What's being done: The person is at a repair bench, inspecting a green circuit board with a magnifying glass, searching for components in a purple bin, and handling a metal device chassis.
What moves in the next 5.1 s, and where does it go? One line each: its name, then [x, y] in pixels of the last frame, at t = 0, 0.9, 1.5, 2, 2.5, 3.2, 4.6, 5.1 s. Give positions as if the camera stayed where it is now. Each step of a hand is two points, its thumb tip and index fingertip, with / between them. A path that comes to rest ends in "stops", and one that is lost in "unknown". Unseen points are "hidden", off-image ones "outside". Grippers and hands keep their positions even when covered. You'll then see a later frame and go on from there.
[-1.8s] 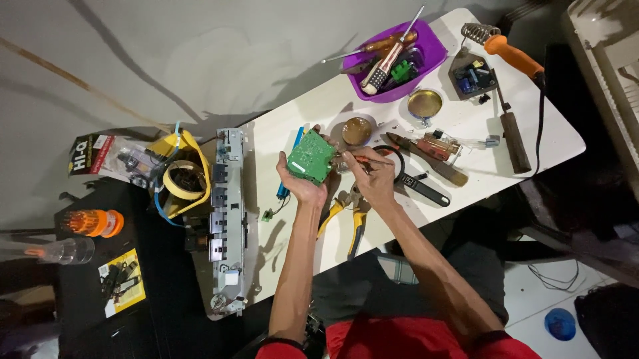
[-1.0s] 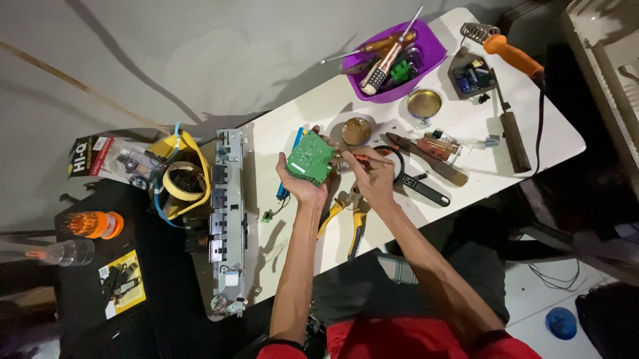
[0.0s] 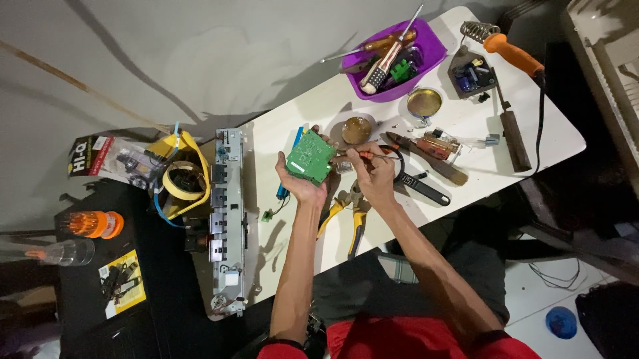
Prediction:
right hand: [351, 149]/[352, 156] [345, 152]/[347, 157] [344, 154]/[346, 160] [343, 154]/[346, 158] [348, 152]/[348, 160] [348, 154]/[347, 156] [343, 153]/[345, 154] [404, 149]/[393, 144]

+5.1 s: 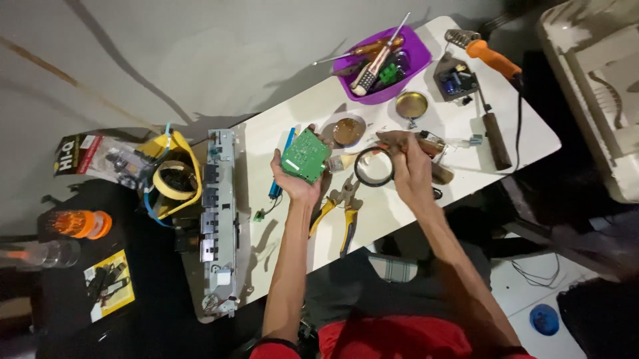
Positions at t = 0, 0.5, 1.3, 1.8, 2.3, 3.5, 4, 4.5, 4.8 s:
black magnifying glass: [393, 170] [393, 170] [393, 170] [393, 170] [393, 170] [390, 173] [378, 152] [359, 168] [360, 175]
right hand: [393, 144]/[383, 140] [409, 167]/[406, 158] unknown

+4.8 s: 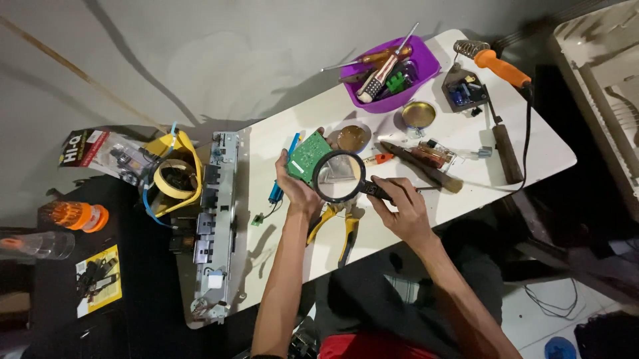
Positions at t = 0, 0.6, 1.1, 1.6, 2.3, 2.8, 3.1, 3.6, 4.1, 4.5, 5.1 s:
green circuit board: [310, 159] [312, 158] [313, 159] [314, 160] [315, 162] [314, 163] [314, 163] [315, 162] [299, 159] [286, 161] [295, 161]
black magnifying glass: [362, 185] [364, 191] [365, 201] [367, 203] [367, 205] [366, 206] [366, 207] [366, 207] [368, 210] [399, 203] [397, 197]
left hand: [278, 151]/[312, 130] [287, 151]/[303, 140] [288, 155]/[323, 132] [294, 151]/[313, 131] [296, 150]/[314, 140] [300, 151]/[314, 142] [295, 147]/[316, 139] [294, 150]/[320, 135] [272, 150]/[301, 131] [259, 156]/[286, 132] [266, 153]/[298, 130]
right hand: [369, 191]/[371, 178] [371, 198]/[373, 186] [369, 207]/[374, 195] [372, 211]/[377, 198] [373, 211]/[378, 199] [372, 212]/[376, 200] [372, 212]/[376, 200] [372, 212]/[376, 199] [377, 221]/[378, 208] [406, 217]/[410, 206] [454, 171]/[456, 167]

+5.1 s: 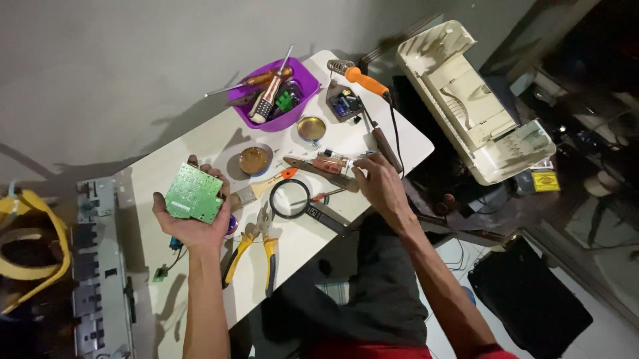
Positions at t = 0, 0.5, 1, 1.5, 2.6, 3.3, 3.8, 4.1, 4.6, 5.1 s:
green circuit board: [194, 193] [199, 194] [174, 197] [161, 200] [176, 196] [179, 197] [178, 196] [179, 197] [184, 192] [182, 186]
round gold tin lid: [310, 128] [310, 128] [310, 128] [310, 128] [310, 128] [310, 128] [326, 136] stops
left hand: [156, 192]/[191, 159] [161, 191]/[198, 160] [138, 198]/[162, 170] [124, 209]/[143, 173] [137, 194]/[166, 166] [140, 194]/[171, 164] [141, 195]/[168, 163] [139, 197]/[170, 165] [142, 185]/[180, 161] [146, 184]/[182, 159]
right hand: [351, 172]/[352, 168] [355, 165]/[355, 162] [358, 163]/[358, 158] [357, 160]/[363, 156] [324, 189]/[328, 181] [318, 160]/[317, 139] [322, 163]/[324, 149] [335, 161]/[333, 147] [311, 84]/[308, 89] [301, 82]/[294, 83]

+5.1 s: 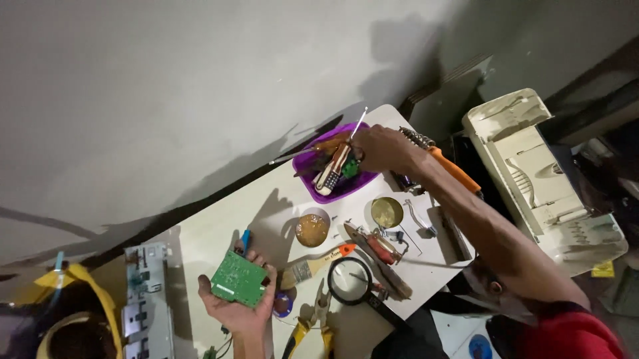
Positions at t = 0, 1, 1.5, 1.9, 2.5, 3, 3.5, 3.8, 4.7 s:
green circuit board: [240, 279] [240, 288] [240, 287] [240, 286] [230, 294] [231, 298] [234, 296] stops
purple plastic bin: [336, 164] [341, 167] [348, 177] [347, 174] [341, 169] stops
screwdriver with stars-and-stripes handle: [336, 166] [336, 166] [336, 166] [336, 166] [350, 183] [328, 230] [325, 221] stops
left hand: [202, 279]/[238, 244] [202, 285]/[237, 256] [203, 285]/[237, 256] [202, 285]/[237, 253] [189, 294]/[222, 262] [191, 294]/[226, 260] [193, 288]/[228, 257] [194, 287]/[235, 261] [192, 287]/[235, 257]
right hand: [369, 161]/[360, 158] [377, 192]/[367, 189] [376, 208]/[375, 209] [378, 203]/[371, 200] [358, 197]/[345, 174] [346, 244]/[333, 232] [337, 241]/[339, 230] [352, 181]/[364, 177] [329, 185]/[327, 183]

